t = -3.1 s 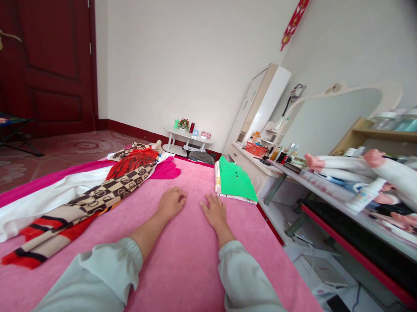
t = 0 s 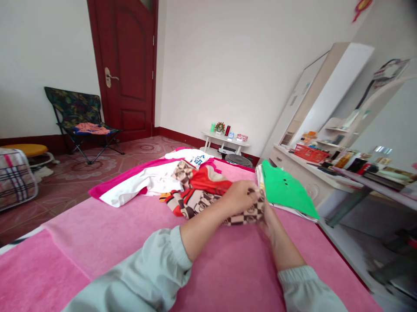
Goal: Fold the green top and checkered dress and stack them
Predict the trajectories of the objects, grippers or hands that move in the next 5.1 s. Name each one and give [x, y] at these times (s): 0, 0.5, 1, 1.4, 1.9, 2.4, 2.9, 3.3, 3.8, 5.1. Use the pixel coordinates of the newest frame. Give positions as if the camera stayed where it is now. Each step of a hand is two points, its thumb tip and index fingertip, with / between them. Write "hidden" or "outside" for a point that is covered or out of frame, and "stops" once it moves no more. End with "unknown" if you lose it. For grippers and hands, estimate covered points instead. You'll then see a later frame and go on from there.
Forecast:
brown checkered dress with red trim: [208, 198] [236, 223] [238, 227] [244, 227] [254, 228] [252, 234] [234, 243] [241, 238] [231, 238] [237, 209]
left hand: [255, 194]/[261, 198] [218, 197]/[215, 178] [230, 183]/[227, 187] [235, 174]/[236, 175] [247, 213]/[251, 201] [196, 157]/[194, 160] [228, 217]/[228, 215] [229, 208]/[221, 199] [222, 184]/[220, 184] [222, 172]/[216, 169]
right hand: [253, 194]/[243, 196] [262, 206]/[260, 196] [245, 197]/[244, 189] [260, 193]/[257, 188] unknown

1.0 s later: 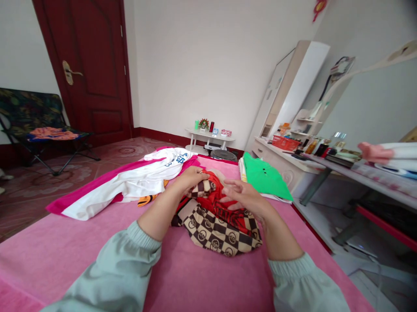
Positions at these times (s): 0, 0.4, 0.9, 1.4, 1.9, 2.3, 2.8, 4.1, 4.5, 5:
brown checkered dress with red trim: [218, 219] [221, 218] [233, 218] [228, 224] [216, 235] [222, 229] [213, 231] [216, 202] [221, 221] [204, 197]
left hand: [210, 177]/[207, 182] [214, 168]/[215, 169] [228, 205]/[231, 192] [174, 155]/[172, 158] [209, 211]/[210, 209] [211, 202]/[205, 194] [203, 179]/[201, 180] [200, 167]/[195, 165] [204, 178]/[202, 171] [181, 165]/[182, 161]
right hand: [223, 189]/[223, 182] [237, 184]/[235, 179] unknown

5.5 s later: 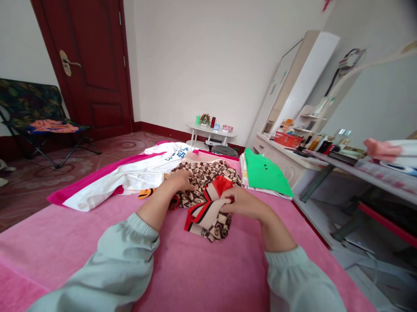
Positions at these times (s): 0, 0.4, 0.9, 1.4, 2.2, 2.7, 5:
brown checkered dress with red trim: [205, 192] [209, 203] [221, 200] [216, 204] [213, 211] [213, 190] [204, 223]
left hand: [195, 189]/[194, 178] [195, 191]/[190, 175] [190, 184]/[182, 170] [195, 187]/[192, 185] [177, 199]/[178, 193] [182, 151]/[181, 145] [173, 179]/[170, 174]
right hand: [221, 211]/[224, 212] [224, 208]/[222, 196] [268, 167]/[266, 167] unknown

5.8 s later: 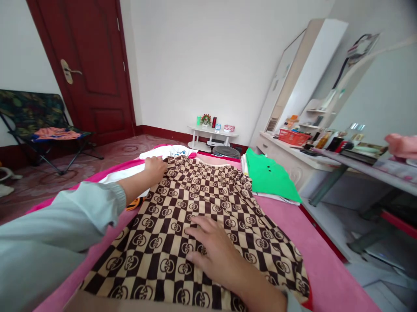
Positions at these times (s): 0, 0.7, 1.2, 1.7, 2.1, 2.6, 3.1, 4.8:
brown checkered dress with red trim: [199, 224] [211, 217] [214, 214] [212, 210] [209, 205] [197, 204] [197, 204] hidden
left hand: [160, 171]/[162, 168] [212, 187]/[208, 178] [213, 187]/[208, 178] [213, 187]/[208, 178] [212, 186]/[208, 177] [211, 185]/[208, 178] [194, 177]/[196, 179] unknown
right hand: [190, 255]/[185, 230] [236, 194]/[234, 188] [243, 174]/[246, 173] [249, 171]/[244, 169] [243, 167]/[244, 167] [219, 182]/[220, 174] unknown

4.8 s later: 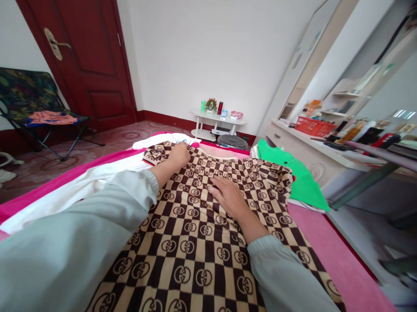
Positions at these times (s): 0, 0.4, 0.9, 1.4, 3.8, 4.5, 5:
brown checkered dress with red trim: hidden [207, 216] [207, 216] [207, 216] [198, 272] [209, 235] [193, 231]
right hand: [212, 188]/[211, 180] [213, 183]/[216, 174] [212, 168]/[216, 161] [228, 177]/[232, 169] outside [219, 207]/[224, 192] [211, 201]/[213, 190]

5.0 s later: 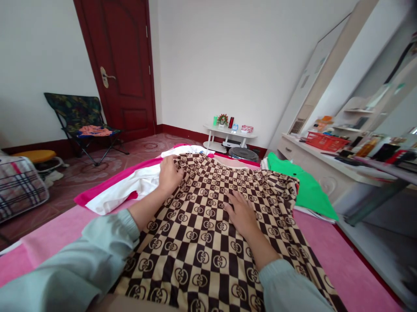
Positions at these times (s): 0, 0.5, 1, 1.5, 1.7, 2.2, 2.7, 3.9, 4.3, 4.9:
brown checkered dress with red trim: [212, 225] [213, 226] [217, 228] [226, 235] [223, 242] [223, 247] [237, 225] [232, 205] [229, 204] [229, 199]
left hand: [183, 169]/[179, 158] [180, 162]/[175, 160] [204, 153]/[205, 150] [194, 207]/[188, 204] [156, 255]/[152, 251] [163, 256]/[154, 252] outside [231, 201]/[228, 189] stops
right hand: [226, 202]/[227, 194] [227, 202]/[227, 193] [226, 203]/[227, 193] [233, 203]/[234, 189] [234, 199]/[237, 183] [231, 180]/[227, 179] [237, 179]/[238, 176] [220, 164]/[221, 156] [215, 166]/[219, 158] [225, 162]/[223, 161]

